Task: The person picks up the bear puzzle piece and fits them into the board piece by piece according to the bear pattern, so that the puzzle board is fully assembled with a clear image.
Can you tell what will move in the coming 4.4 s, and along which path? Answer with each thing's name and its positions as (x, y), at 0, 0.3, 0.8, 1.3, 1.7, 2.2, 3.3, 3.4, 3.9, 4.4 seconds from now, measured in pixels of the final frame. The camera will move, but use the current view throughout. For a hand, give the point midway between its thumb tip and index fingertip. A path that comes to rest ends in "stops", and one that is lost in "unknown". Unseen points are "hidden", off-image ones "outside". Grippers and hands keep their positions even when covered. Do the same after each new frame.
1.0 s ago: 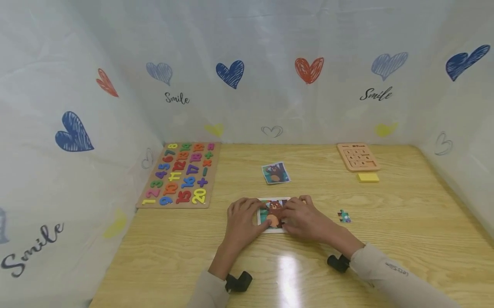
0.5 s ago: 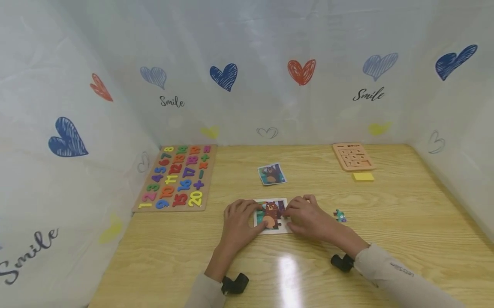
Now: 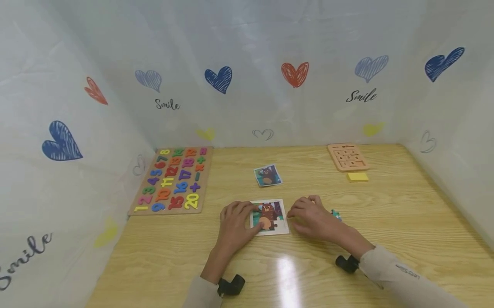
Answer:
right hand: (290, 223) (294, 223) (302, 222) (309, 222) (314, 221) (320, 220) (333, 220) stops

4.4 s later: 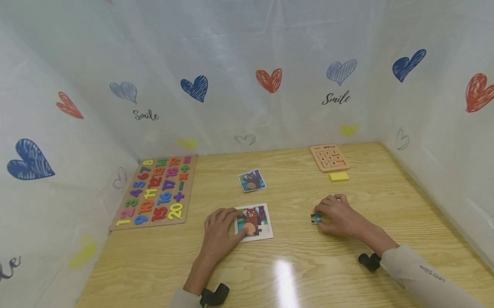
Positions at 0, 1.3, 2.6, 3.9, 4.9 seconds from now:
teal jigsaw puzzle piece: (316, 219) (295, 220) (282, 222) (279, 214) (273, 223)
right hand: (316, 221) (295, 222) (281, 226) (280, 217) (273, 225)

